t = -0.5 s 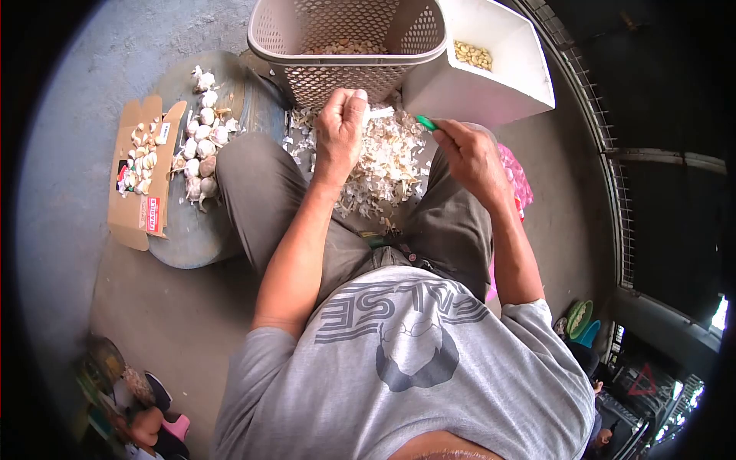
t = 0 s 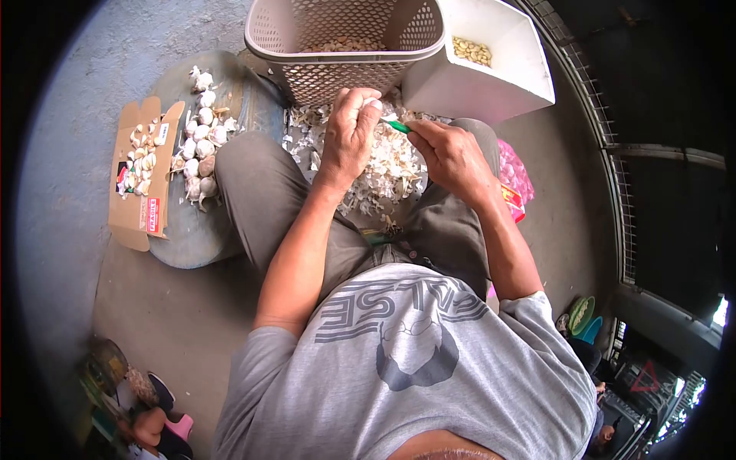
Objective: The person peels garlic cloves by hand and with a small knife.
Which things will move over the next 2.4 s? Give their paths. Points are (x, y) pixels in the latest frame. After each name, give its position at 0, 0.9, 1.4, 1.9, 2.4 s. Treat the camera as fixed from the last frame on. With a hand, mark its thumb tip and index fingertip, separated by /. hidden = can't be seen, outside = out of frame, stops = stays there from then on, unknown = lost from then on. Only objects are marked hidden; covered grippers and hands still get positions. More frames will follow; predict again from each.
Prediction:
small green-handled knife: (399, 127) (403, 131) (409, 125) (464, 51) (449, 50)
left hand: (375, 103)/(378, 97) (377, 109)/(381, 94) (381, 111)/(380, 88) (366, 105)/(373, 98) (360, 99)/(371, 95)
right hand: (414, 140)/(414, 129) (417, 142)/(418, 135) (433, 135)/(435, 134) (467, 60)/(469, 52) (445, 40)/(451, 43)

